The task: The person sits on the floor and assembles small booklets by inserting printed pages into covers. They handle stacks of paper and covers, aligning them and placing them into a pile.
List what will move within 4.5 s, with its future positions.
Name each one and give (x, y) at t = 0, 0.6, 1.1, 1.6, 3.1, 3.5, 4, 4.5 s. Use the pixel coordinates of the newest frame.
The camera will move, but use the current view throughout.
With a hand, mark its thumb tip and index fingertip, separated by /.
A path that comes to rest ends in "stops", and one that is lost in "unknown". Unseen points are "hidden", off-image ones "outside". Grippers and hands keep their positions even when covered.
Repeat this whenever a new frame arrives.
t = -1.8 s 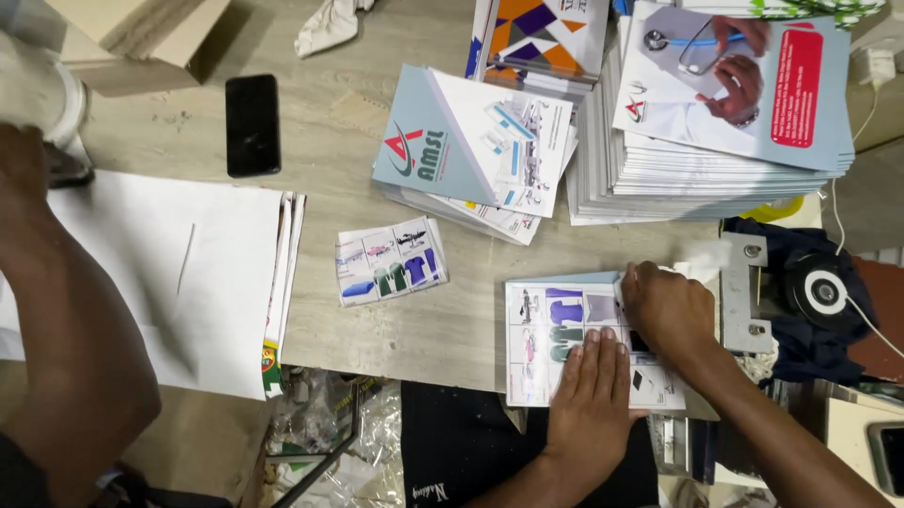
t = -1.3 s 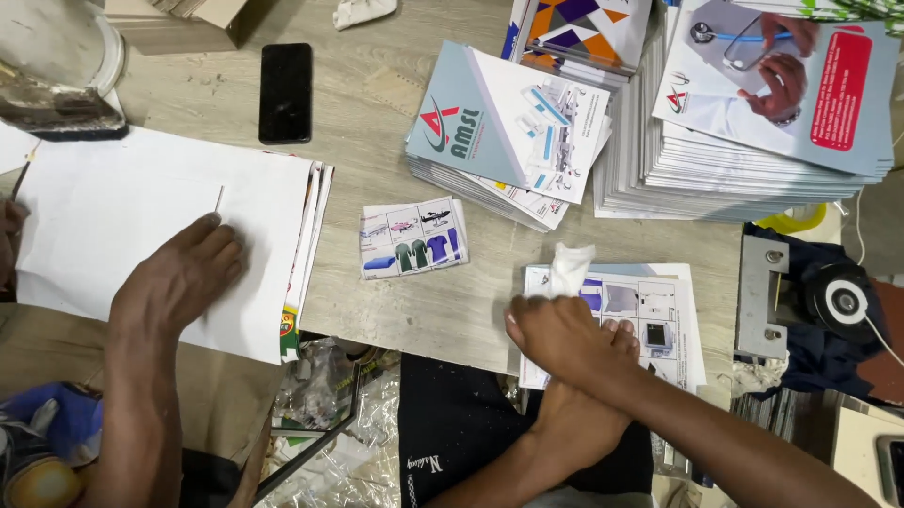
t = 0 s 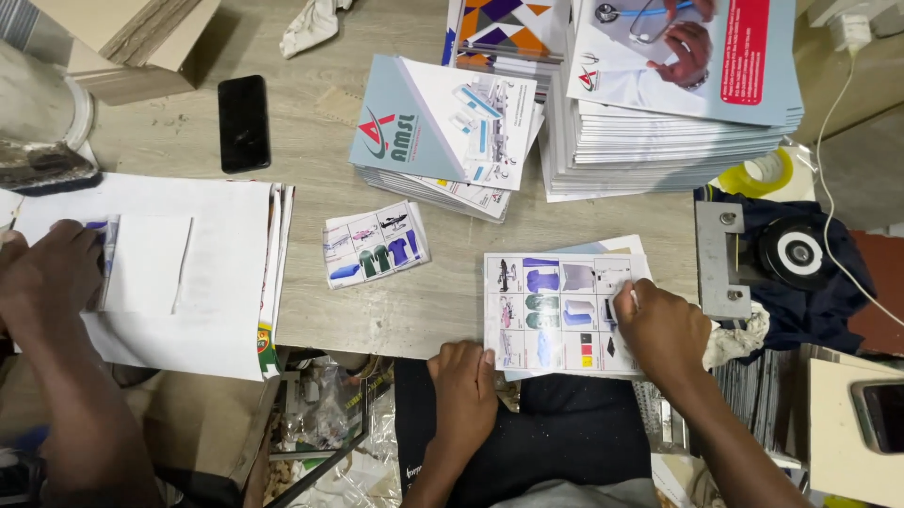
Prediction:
white wiping cloth: hidden (506, 268) (644, 245) (597, 315) (692, 320) (677, 252) (701, 271) (701, 271)
cover board lined with product sheet: (562, 313) (567, 315) (571, 319) (573, 317) (577, 312) (569, 302) (565, 302) (578, 273)
left hand: (486, 354)/(488, 370) (486, 355)/(484, 375) (484, 349)/(481, 372) (510, 263)/(487, 286) (493, 257)/(500, 270) (477, 246)/(488, 265) (467, 256)/(483, 279) (518, 328)/(530, 314)
right hand: (628, 287)/(640, 319) (486, 318)/(496, 329) (583, 267)/(601, 296) (549, 349)/(556, 367) (618, 256)/(628, 265) (710, 255)/(707, 246) (646, 289)/(644, 270) (669, 267)/(646, 260)

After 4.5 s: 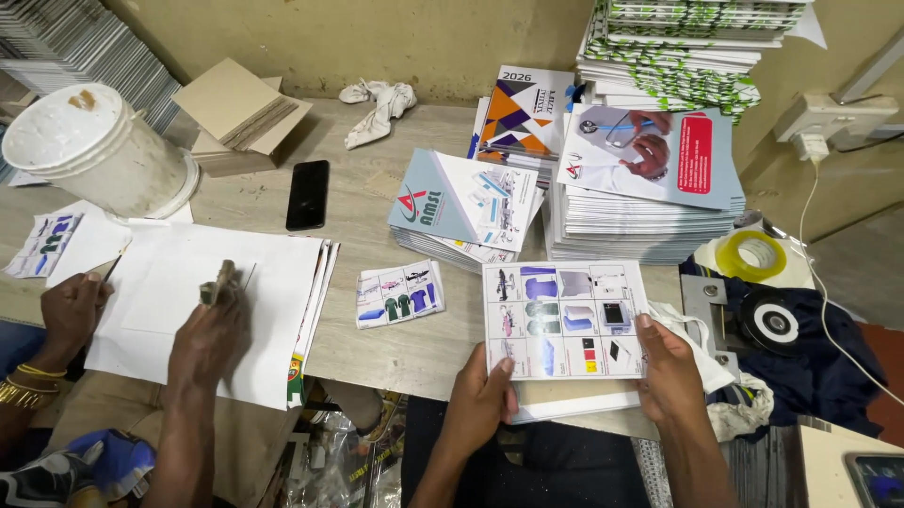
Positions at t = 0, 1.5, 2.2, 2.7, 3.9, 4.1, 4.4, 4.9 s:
cover board lined with product sheet: (565, 320) (469, 280) (468, 204) stops
printed product sheet: (398, 294) (398, 294) (404, 295) (433, 360) (572, 419) (567, 423) stops
blue-edged AMSL cover board: hidden (544, 369) (579, 368) (574, 361) (578, 338) stops
left hand: (508, 357)/(521, 350) (367, 306)/(387, 299) (423, 280)/(418, 265) (442, 328)/(439, 331) (510, 383)/(509, 388) (503, 382)/(500, 387) (496, 385)/(491, 392) (482, 384)/(482, 390)
right hand: (640, 317)/(624, 313) (564, 335)/(550, 310) (644, 315)/(639, 306) (618, 324)/(613, 308) (659, 427)/(652, 424) (662, 432)/(656, 426) (657, 423)/(654, 423) (653, 416)/(652, 420)

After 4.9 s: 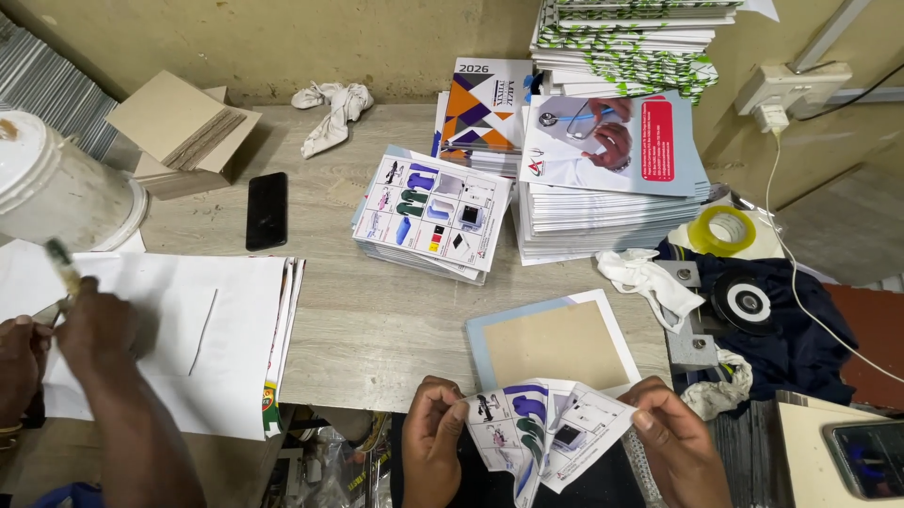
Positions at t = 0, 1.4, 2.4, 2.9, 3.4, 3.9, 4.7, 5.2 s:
printed product sheet: (545, 432) (554, 358) (550, 353) (552, 360) (552, 360) (555, 349) (554, 355) (557, 357)
blue-edged AMSL cover board: (551, 349) (544, 318) (537, 316) (544, 323) (545, 329) (556, 337) (562, 346) (565, 349)
left hand: (462, 403)/(462, 409) (473, 339)/(473, 352) (486, 326)/(485, 322) (483, 332)/(486, 327) (479, 331)/(483, 328) (560, 354)/(542, 316) (534, 373)/(489, 333) (505, 385)/(481, 365)
right hand: (638, 417)/(637, 421) (600, 301)/(617, 314) (600, 300)/(614, 309) (595, 309)/(591, 303) (594, 305)/(590, 305) (632, 366)/(649, 359) (626, 384)/(628, 383) (627, 384)/(628, 386)

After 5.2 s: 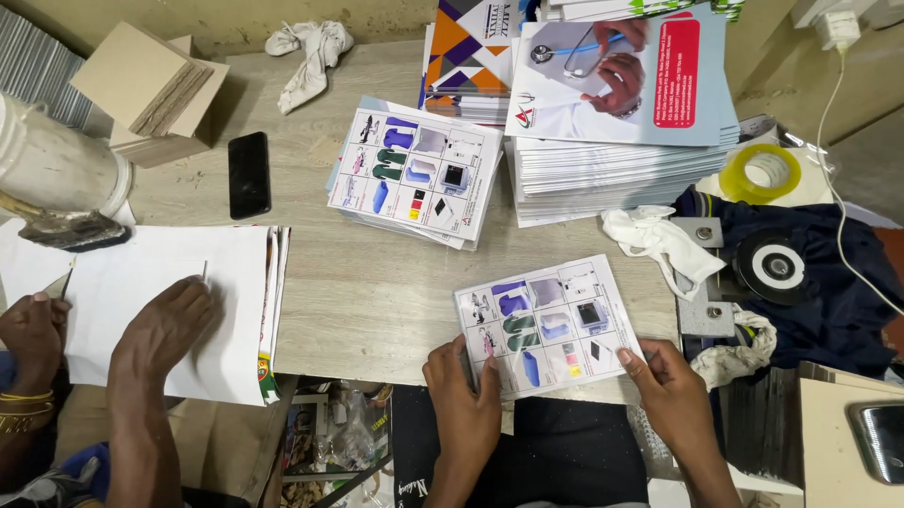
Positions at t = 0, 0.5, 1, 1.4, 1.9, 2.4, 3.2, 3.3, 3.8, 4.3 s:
white wiping cloth: (661, 243) (661, 243) (661, 243) (661, 243) (661, 243) (661, 243) (624, 328) (555, 351) (570, 304) (659, 325)
left hand: (489, 359)/(466, 336) (470, 336)/(472, 357) (470, 338)/(471, 351) (617, 356)/(609, 318) (525, 408)/(452, 325) (602, 334)/(569, 286) (486, 311)/(484, 287) (469, 309)/(483, 291) (466, 302)/(480, 293) (466, 301)/(480, 298)
right hand: (625, 354)/(628, 354) (626, 356)/(629, 355) (626, 358)/(628, 355) (624, 355)/(626, 353) (632, 355)/(626, 353) (637, 357)/(633, 348) (537, 323)/(551, 340) (486, 374)/(504, 390) (487, 315)/(503, 336) (580, 306)/(597, 323)

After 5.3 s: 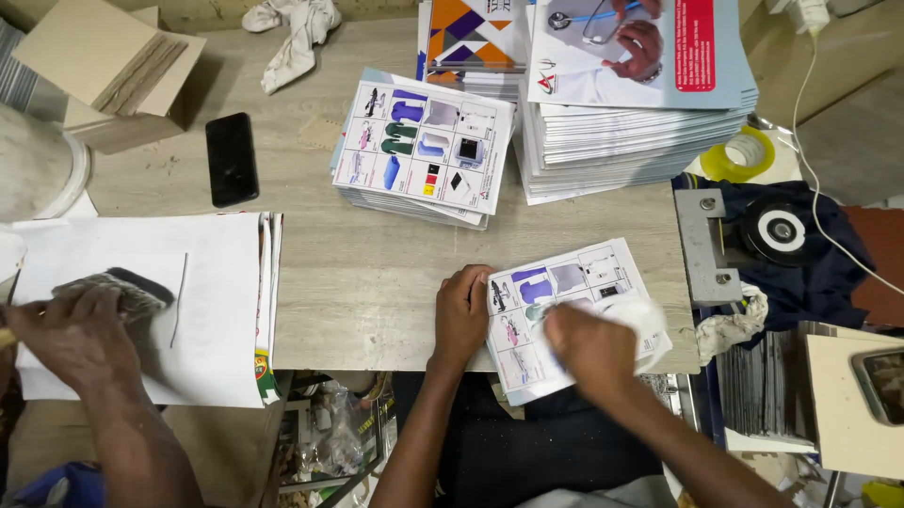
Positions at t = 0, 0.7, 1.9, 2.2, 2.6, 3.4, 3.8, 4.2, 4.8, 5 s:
white wiping cloth: (633, 322) (530, 269) (574, 351) (678, 285) (687, 317) (657, 264) stops
blue-edged AMSL cover board: (576, 317) (573, 318) (581, 317) (569, 328) (573, 327) (574, 332) (578, 325) (516, 212) (413, 120) (413, 119)
left hand: (482, 275)/(498, 279) (621, 380)/(609, 333) (497, 266)/(499, 292) (497, 263)/(497, 296) (510, 270)/(501, 272) (516, 327)/(456, 291) (499, 301)/(476, 274) (405, 255)/(388, 219) (399, 193)/(339, 148) (407, 191)/(343, 147)
right hand: (568, 318)/(564, 342) (471, 278)/(487, 290) (506, 358)/(518, 370) (594, 283)/(602, 301) (656, 327)/(658, 356) (684, 212)/(699, 203) (632, 269)/(636, 260) (647, 247)/(656, 226) (459, 212)/(490, 155) (439, 199)/(501, 143)

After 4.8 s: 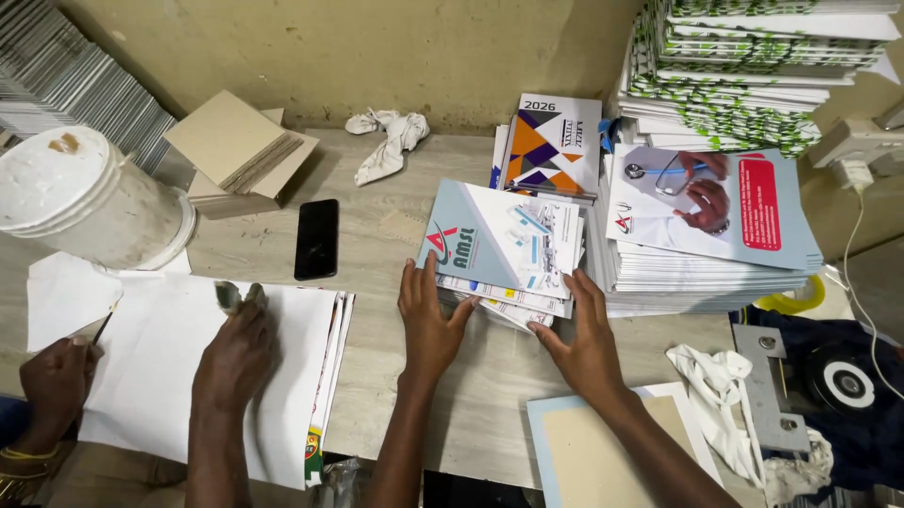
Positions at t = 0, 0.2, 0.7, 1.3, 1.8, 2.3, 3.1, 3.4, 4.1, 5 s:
blue-edged AMSL cover board: (501, 238) (500, 236) (501, 237) (498, 257) (505, 263) (507, 275) (510, 298) (503, 335) hidden hidden
stack of AMSL covers: (501, 260) (501, 258) (501, 258) (498, 264) (496, 268) (497, 278) (497, 299) (497, 318) (493, 307) (488, 301)
left hand: (478, 299)/(431, 253) (485, 297)/(434, 251) (482, 295)/(435, 253) (441, 256)/(430, 273) (471, 215)/(452, 244) (469, 215)/(460, 247) (458, 281)/(447, 276) (447, 332)/(427, 267) (461, 351)/(409, 281) (500, 349)/(496, 262)
right hand: (532, 324)/(567, 277) (515, 310)/(576, 266) (512, 320)/(577, 256) (548, 298)/(572, 279) (548, 306)/(570, 262) (558, 318)/(567, 271) (556, 299)/(559, 280) (551, 328)/(555, 292) (533, 347)/(576, 274) (515, 353)/(543, 250)

